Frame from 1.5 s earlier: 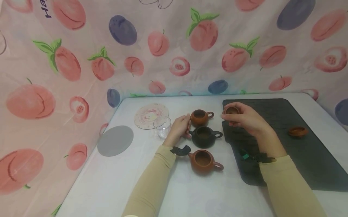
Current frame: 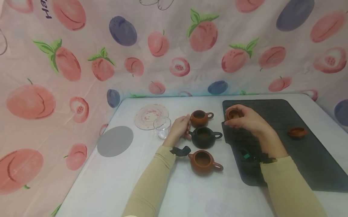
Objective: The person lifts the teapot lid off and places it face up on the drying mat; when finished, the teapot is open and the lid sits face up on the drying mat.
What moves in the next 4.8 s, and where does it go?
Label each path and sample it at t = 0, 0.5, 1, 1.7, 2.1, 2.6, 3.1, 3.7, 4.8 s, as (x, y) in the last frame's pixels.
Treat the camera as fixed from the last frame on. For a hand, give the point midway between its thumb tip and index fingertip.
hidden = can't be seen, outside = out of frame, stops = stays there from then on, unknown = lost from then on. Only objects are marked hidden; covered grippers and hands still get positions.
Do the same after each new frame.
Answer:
brown clay teapot lid: (234, 115) (235, 115) (236, 116) (236, 117) (237, 118) (238, 119) (239, 121) (239, 122) (240, 126)
right hand: (227, 116) (227, 118) (227, 116) (230, 119) (231, 120) (232, 121) (233, 123) (234, 125) (236, 129)

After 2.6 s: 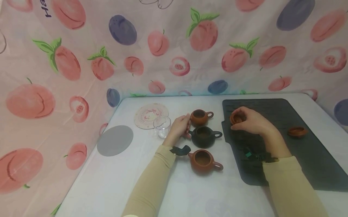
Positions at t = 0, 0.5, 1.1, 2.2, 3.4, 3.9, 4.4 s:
brown clay teapot lid: (238, 119) (239, 120) (239, 122) (240, 125) (242, 128) stops
right hand: (232, 120) (233, 122) (234, 125) (236, 129) (239, 131) stops

